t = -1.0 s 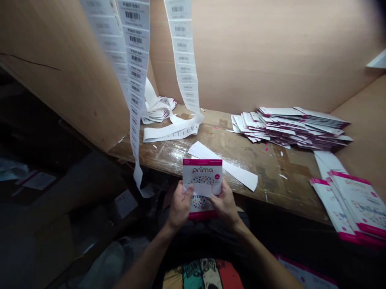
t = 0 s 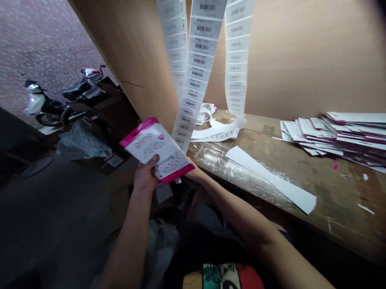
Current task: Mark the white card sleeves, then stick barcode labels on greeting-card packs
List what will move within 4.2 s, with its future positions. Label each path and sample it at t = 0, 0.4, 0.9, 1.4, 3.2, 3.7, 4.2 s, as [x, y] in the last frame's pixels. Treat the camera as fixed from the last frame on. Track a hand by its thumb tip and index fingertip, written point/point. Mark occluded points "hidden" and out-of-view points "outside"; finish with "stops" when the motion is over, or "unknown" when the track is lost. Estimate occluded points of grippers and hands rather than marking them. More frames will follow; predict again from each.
bundle of pink-and-white birthday packs: [157, 150] [190, 129] [190, 125] [193, 129] outside outside outside
long strip of barcode labels: [195, 88] [189, 91] [192, 92] [191, 94] [220, 55] stops
white paper band: [158, 153] [194, 124] [194, 121] [197, 125] hidden hidden hidden
barcode sticker: hidden hidden [217, 199] [227, 201] hidden hidden hidden
left hand: [160, 155]/[155, 151] [191, 127]/[186, 126] [191, 124]/[187, 123] [195, 127]/[190, 127] [263, 199]/[263, 198] unknown

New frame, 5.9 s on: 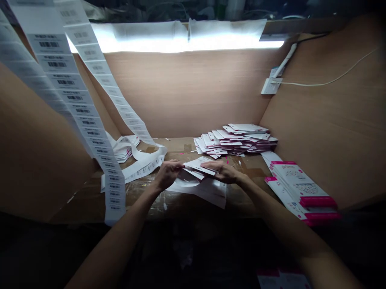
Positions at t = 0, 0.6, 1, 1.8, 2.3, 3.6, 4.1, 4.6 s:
bundle of pink-and-white birthday packs: [198, 168] [192, 173] [195, 190] [197, 186] [205, 186] [204, 184] [203, 156] [179, 184]
left hand: [182, 169]/[186, 169] [180, 184]/[179, 175] [179, 209]/[176, 195] [180, 210]/[183, 182] [195, 237]/[201, 210] [201, 217]/[206, 211] [186, 167]/[188, 167] [172, 183]/[158, 169]
right hand: [211, 173]/[199, 168] [205, 177]/[197, 176] [205, 197]/[196, 195] [201, 193]/[193, 190] unknown

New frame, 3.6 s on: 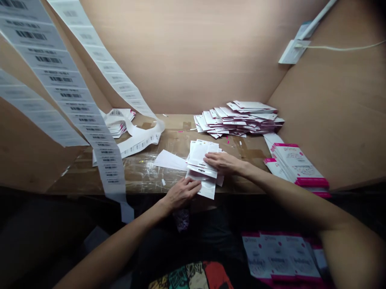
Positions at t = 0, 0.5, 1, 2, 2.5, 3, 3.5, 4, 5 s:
bundle of pink-and-white birthday packs: [203, 162] [205, 133] [177, 161] [184, 173] [184, 165] [149, 162] [136, 195] [148, 195] [159, 198]
single pink-and-white birthday pack: [215, 164] [215, 164] [215, 164] [209, 152] hidden hidden hidden hidden hidden
white paper band: hidden hidden hidden hidden hidden hidden [200, 168] [182, 152] [177, 180]
left hand: [197, 192]/[202, 187] [185, 143]/[187, 143] [169, 160]/[154, 146] [179, 177]/[178, 175] [174, 172]/[168, 167] [148, 164]/[143, 162] [129, 195]/[127, 188] [141, 193]/[139, 187] [154, 195]/[152, 189]
right hand: [214, 166]/[204, 163] [216, 137]/[219, 136] [189, 163]/[191, 154] [220, 150]/[228, 149] [225, 157]/[212, 146] [200, 252]/[188, 219] [182, 167]/[182, 166] [186, 157]/[190, 162] [176, 175]/[180, 173]

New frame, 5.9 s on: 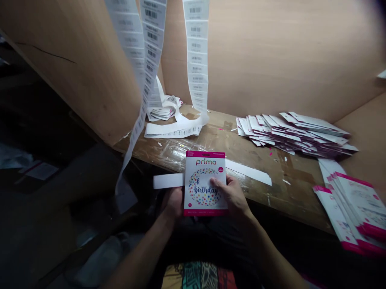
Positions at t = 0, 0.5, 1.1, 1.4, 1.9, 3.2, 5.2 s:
bundle of pink-and-white birthday packs: [205, 183] [202, 185] [93, 199] [9, 177] [173, 147] [231, 157] hidden
long strip of barcode labels: [148, 80] [148, 80] [148, 80] [145, 61] [187, 70] [207, 64] [207, 64]
white paper band: [169, 181] [203, 184] [112, 188] [55, 164] [180, 139] [203, 155] hidden
barcode sticker: hidden hidden hidden hidden [192, 188] [213, 156] hidden
left hand: [189, 177]/[196, 174] [197, 180]/[199, 179] [103, 196]/[102, 193] [54, 172]/[39, 172] [180, 141]/[175, 137] [212, 159]/[199, 152] [202, 161]/[200, 148]
right hand: [211, 180]/[208, 178] [202, 183]/[204, 178] [151, 155]/[157, 147] [118, 165]/[121, 163] [197, 186]/[203, 179] [229, 155]/[224, 153] [319, 123]/[318, 116]

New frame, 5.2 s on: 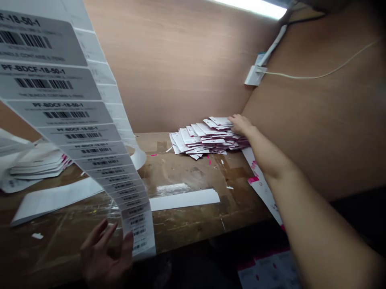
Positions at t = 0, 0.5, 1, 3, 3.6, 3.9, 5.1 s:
bundle of pink-and-white birthday packs: [222, 121] [220, 122] [215, 114] [212, 224] [197, 222] [173, 219] [149, 256]
single pink-and-white birthday pack: hidden hidden hidden hidden [207, 218] [221, 179] [231, 185]
long strip of barcode labels: [90, 144] [97, 154] [93, 149] [75, 131] stops
left hand: [130, 232]/[111, 222] [128, 235]/[120, 224] [127, 236]/[126, 234] [221, 237]/[213, 219] [207, 228]/[191, 195] [171, 224]/[160, 206] [141, 258]/[134, 236]
right hand: [231, 126]/[228, 120] [231, 128]/[225, 120] [229, 117]/[228, 116] [219, 208]/[203, 207] [211, 209]/[207, 202] [226, 173]/[228, 169] [191, 184]/[195, 190]

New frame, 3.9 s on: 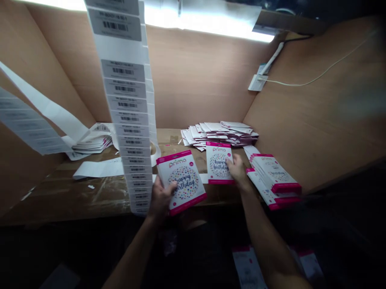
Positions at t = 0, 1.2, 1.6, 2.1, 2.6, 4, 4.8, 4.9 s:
bundle of pink-and-white birthday packs: [181, 181] [164, 204] [174, 199] [179, 197] [188, 216] [164, 223] [144, 174] [145, 174]
single pink-and-white birthday pack: [220, 163] [228, 167] stops
long strip of barcode labels: [128, 112] [128, 112] [128, 112] [128, 112] [128, 112] [128, 112] [140, 119] [139, 119]
white paper band: hidden [195, 162] [186, 188] [180, 191] [157, 216] [160, 223] [146, 169] [146, 169]
left hand: [179, 182]/[172, 173] [159, 200]/[153, 192] [169, 193]/[162, 188] [175, 192]/[168, 186] [180, 210]/[186, 207] [155, 219]/[155, 211] [142, 170]/[139, 166] [142, 171]/[140, 167]
right hand: [223, 156]/[226, 156] [196, 163]/[198, 168] [189, 189]/[204, 192] [188, 191]/[191, 190] [194, 203]/[190, 202] [180, 200]/[175, 200] [166, 209]/[170, 200] [168, 210]/[167, 203]

